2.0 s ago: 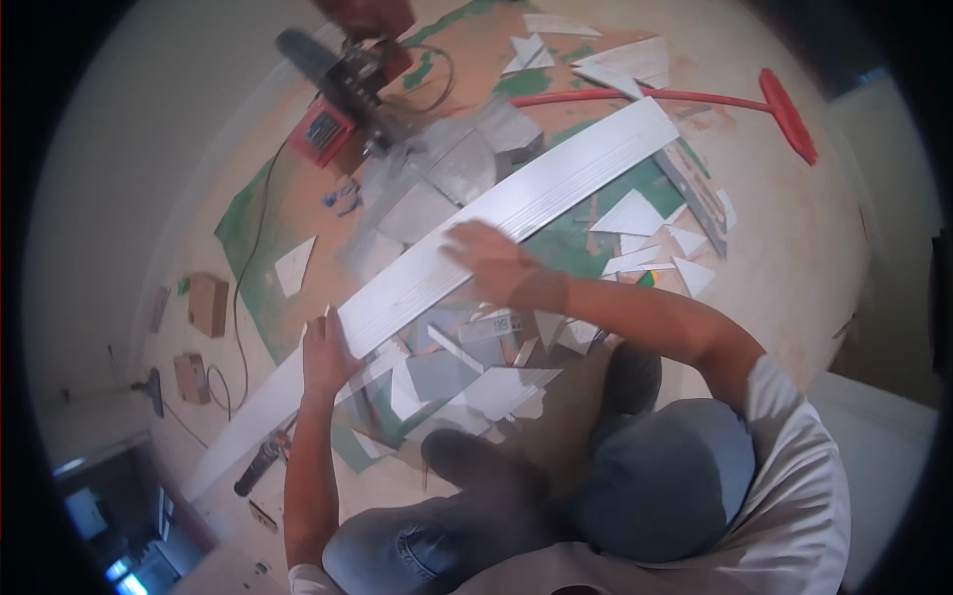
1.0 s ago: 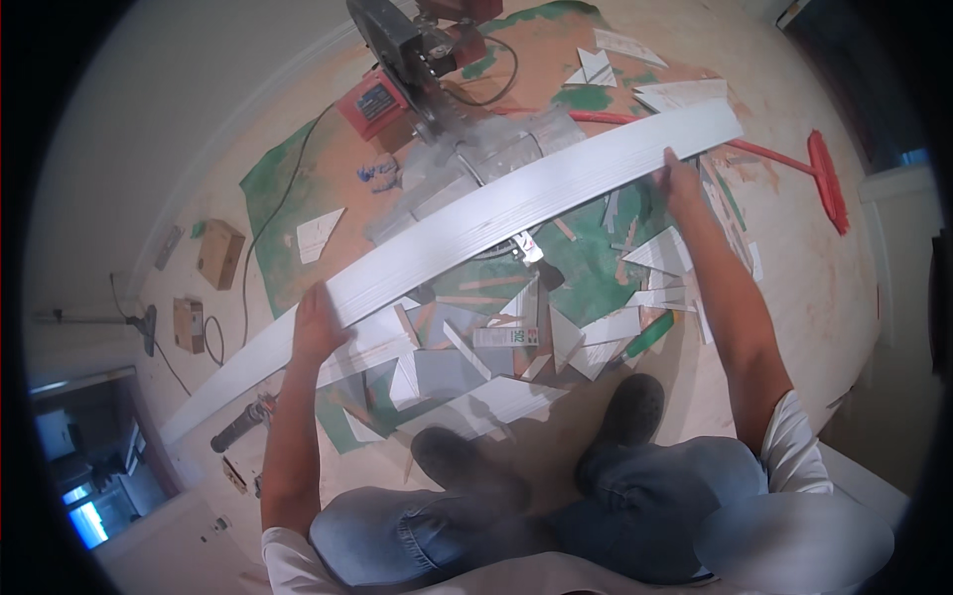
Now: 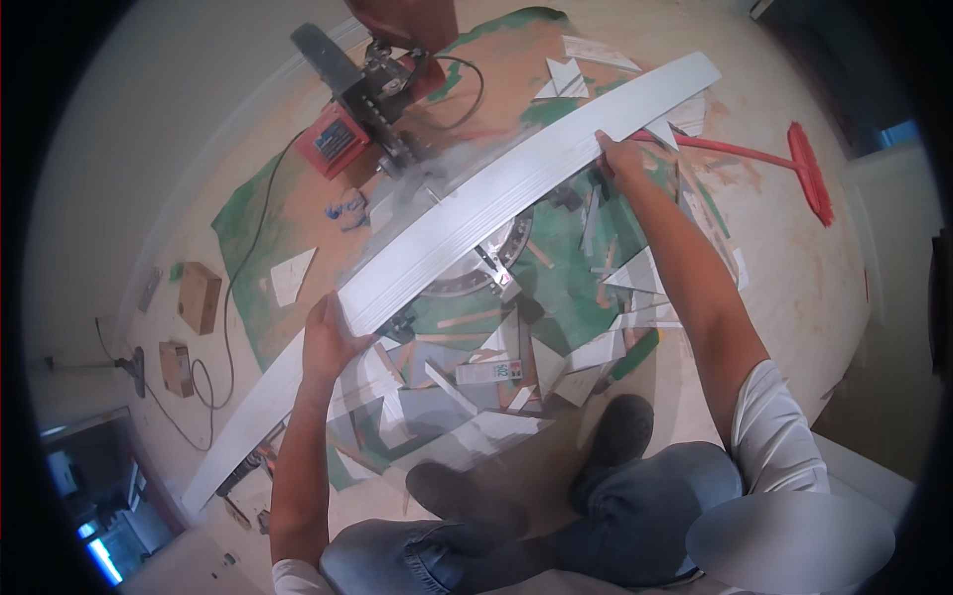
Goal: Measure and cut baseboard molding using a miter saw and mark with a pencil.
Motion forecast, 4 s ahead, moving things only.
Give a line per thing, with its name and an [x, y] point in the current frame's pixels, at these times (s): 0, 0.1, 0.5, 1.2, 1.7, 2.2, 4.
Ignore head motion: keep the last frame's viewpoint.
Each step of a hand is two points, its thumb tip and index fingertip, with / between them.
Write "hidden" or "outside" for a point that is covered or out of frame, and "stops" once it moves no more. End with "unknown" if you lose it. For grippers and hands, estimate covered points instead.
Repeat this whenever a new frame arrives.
long white baseboard: [432, 242] [422, 245] [418, 243] [404, 256] [354, 283] [353, 297] [351, 305]
red miter saw: [375, 104] [375, 104] [375, 104] [375, 104] [386, 111] [423, 145] [462, 189]
left hand: [371, 342]/[330, 292] [371, 342]/[331, 292] [382, 336]/[331, 283] [416, 302]/[404, 254] stops
right hand: [597, 133]/[599, 146] [599, 132]/[601, 146] [608, 129]/[611, 144] [613, 124]/[616, 141] outside [402, 45]/[428, 39] [543, 200]/[551, 155]

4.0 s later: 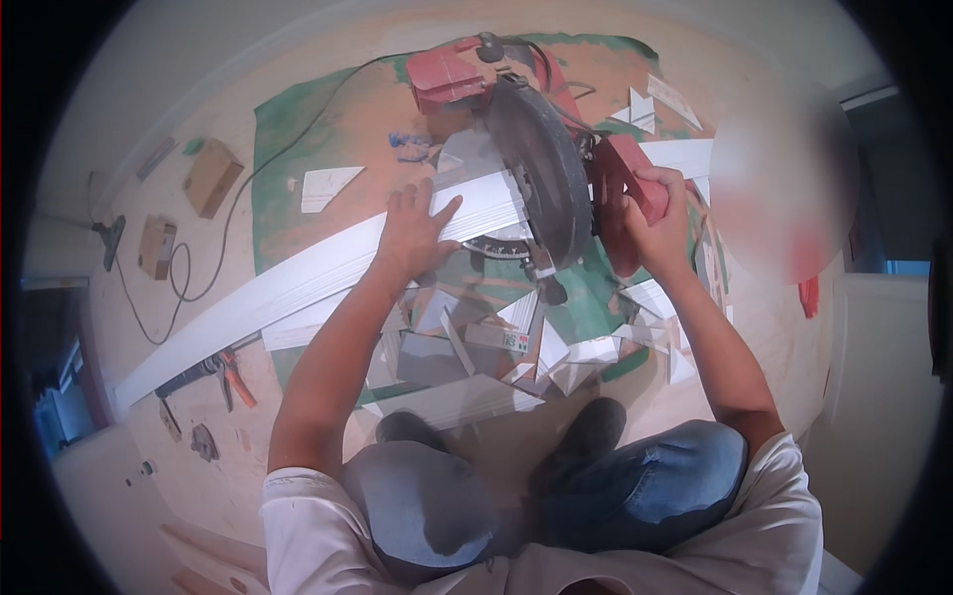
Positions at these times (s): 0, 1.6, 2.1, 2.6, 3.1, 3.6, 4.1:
long white baseboard: [454, 213] [252, 285] [269, 278] stops
short white baseboard piece: [298, 327] [298, 327] [322, 327] [293, 307] [297, 343] [539, 352] [585, 387]
red miter saw: [533, 164] [514, 89] [516, 86] [518, 84] [510, 90] [515, 60] [515, 60]
left hand: [453, 245]/[458, 198] [247, 292]/[235, 284] [325, 320]/[316, 293] [262, 331]/[258, 322] [297, 332]/[293, 307] [432, 368]/[435, 349] [499, 411]/[501, 395]
right hand: [625, 197]/[643, 166] outside unknown

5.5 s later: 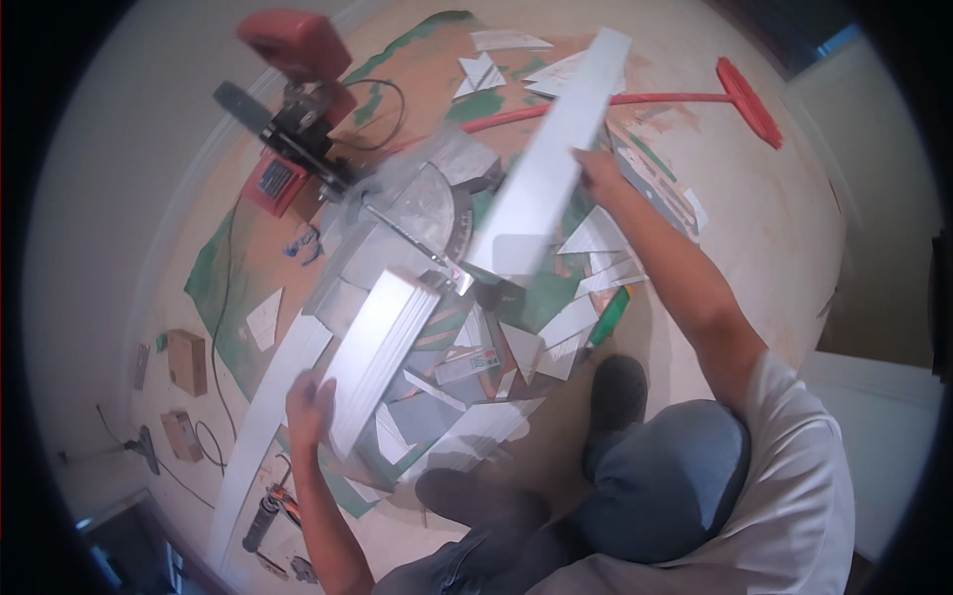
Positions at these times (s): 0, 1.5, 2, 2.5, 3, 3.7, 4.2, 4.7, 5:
medium white baseboard offcut: [557, 156] [651, 182] [642, 171] stops
short white baseboard piece: [372, 353] [363, 287] [369, 274] [374, 274] [376, 270] [377, 273] [377, 273] [384, 265] [383, 265]
red miter saw: [298, 134] [298, 134] [295, 155] [285, 172] [280, 179] [278, 179] [278, 190] stops
left hand: [331, 382]/[325, 374] [355, 353]/[319, 316] [357, 336]/[320, 296] [361, 337]/[323, 293] [361, 332]/[324, 292] [364, 336]/[325, 293] [365, 335]/[325, 293] [369, 326]/[331, 288] [368, 326]/[329, 285]
right hand: [570, 151]/[569, 154] [661, 221]/[667, 214] [465, 304]/[470, 294] [482, 277]/[494, 280] [501, 240]/[504, 211] [500, 229]/[495, 182] [505, 207]/[501, 180] stops

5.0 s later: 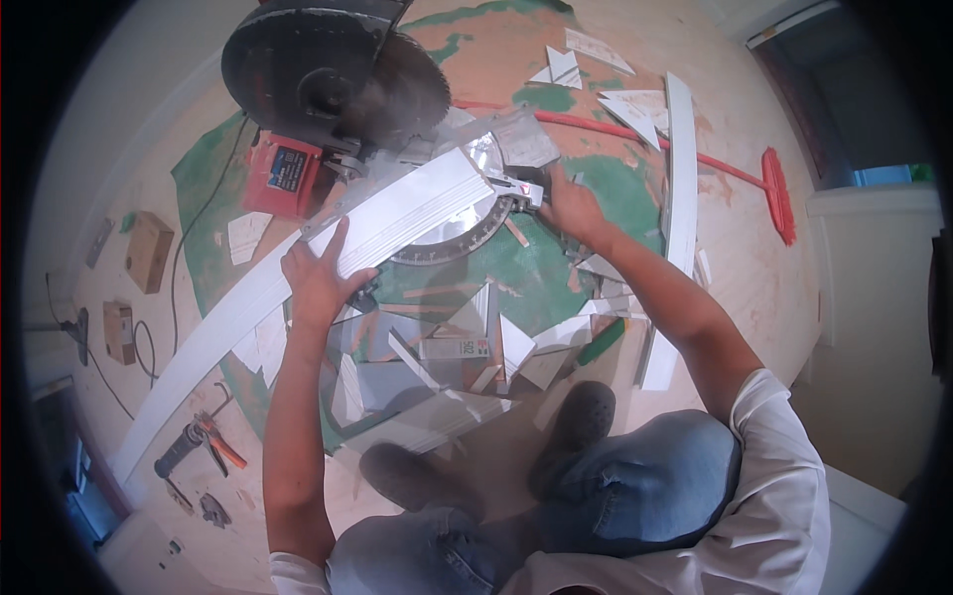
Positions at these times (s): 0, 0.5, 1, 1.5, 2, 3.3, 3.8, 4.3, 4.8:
red miter saw: [331, 92] [330, 95] [331, 102] [333, 101] [333, 100] [360, 85] [411, 108] [423, 117] [429, 118]
right hand: [544, 202]/[555, 175] [545, 180]/[557, 172] [545, 179]/[558, 187] [544, 176]/[556, 191] [557, 192]/[556, 198] outside outside outside [503, 2]/[502, 3]

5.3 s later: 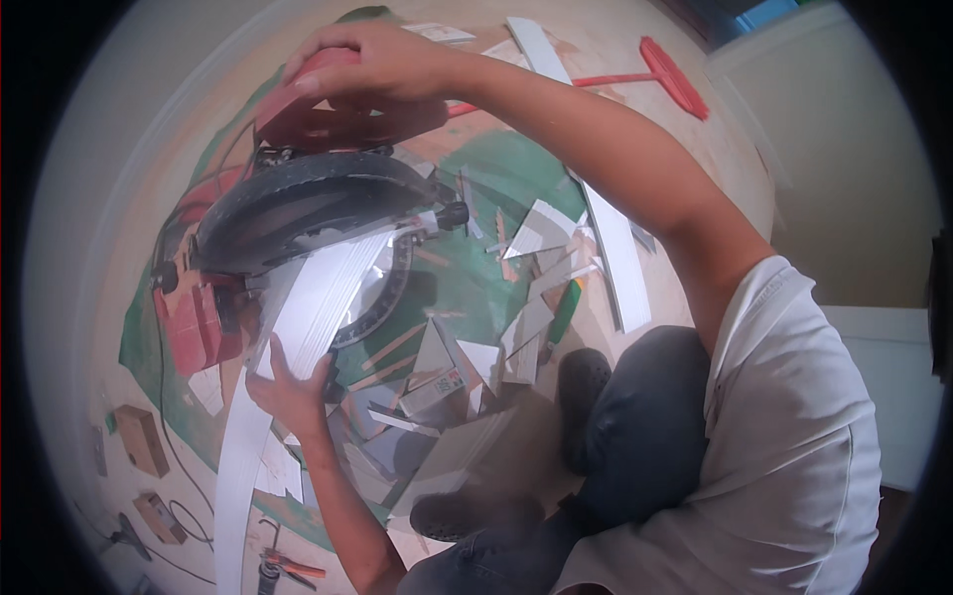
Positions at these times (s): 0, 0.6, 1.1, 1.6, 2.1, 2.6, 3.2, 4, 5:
short white baseboard piece: [317, 300] [313, 303] [314, 300] [306, 301] [309, 311] [322, 477] hidden hidden [903, 209]
red miter saw: [305, 216] [316, 215] [323, 213] [307, 212] [237, 210] [205, 242] [179, 235] stops
left hand: [324, 363]/[270, 337] [317, 364]/[264, 338] [313, 364]/[262, 335] [318, 360]/[263, 335] [316, 384]/[267, 349] [286, 539]/[279, 532] unknown
right hand: [302, 95]/[295, 83] [333, 99]/[316, 87] [354, 110]/[337, 94] [337, 97]/[321, 86] [144, 119]/[167, 115] [122, 182]/[142, 157] [682, 474]/[683, 455] unknown

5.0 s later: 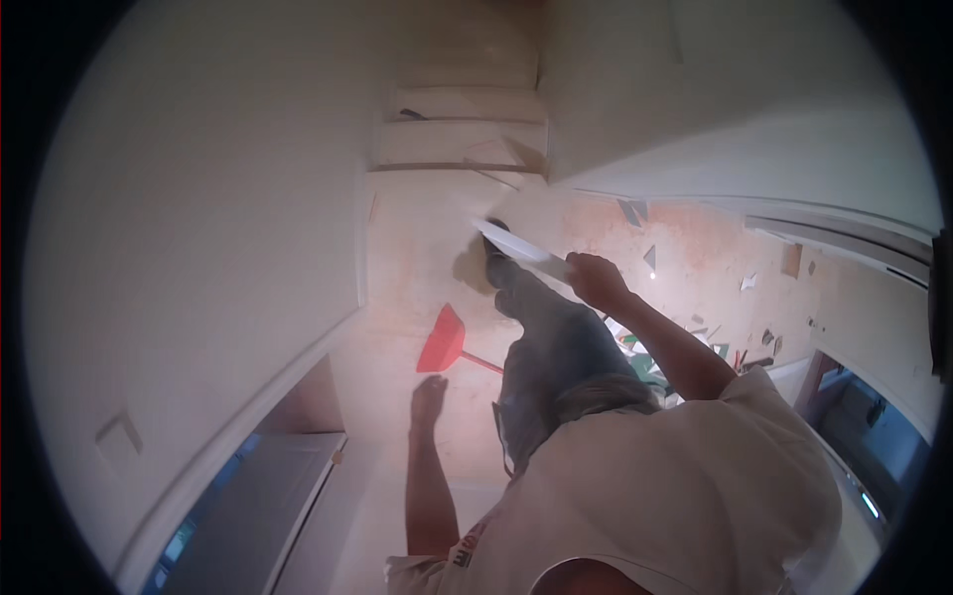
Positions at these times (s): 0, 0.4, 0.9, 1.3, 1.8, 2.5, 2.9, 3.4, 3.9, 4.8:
short white baseboard piece: [529, 253] [554, 244] [554, 212] [556, 202] stops
left hand: [447, 382]/[441, 380] [413, 275]/[408, 268] [515, 172]/[518, 167] [548, 165]/[553, 158] [552, 169]/[556, 160] [552, 172]/[556, 163] [552, 172]/[556, 164] [552, 173]/[557, 163] [549, 176]/[554, 164] [548, 181]/[553, 167]
right hand: [565, 279]/[570, 275] [561, 265]/[567, 267] [550, 225]/[555, 232] [550, 221]/[554, 226] stops

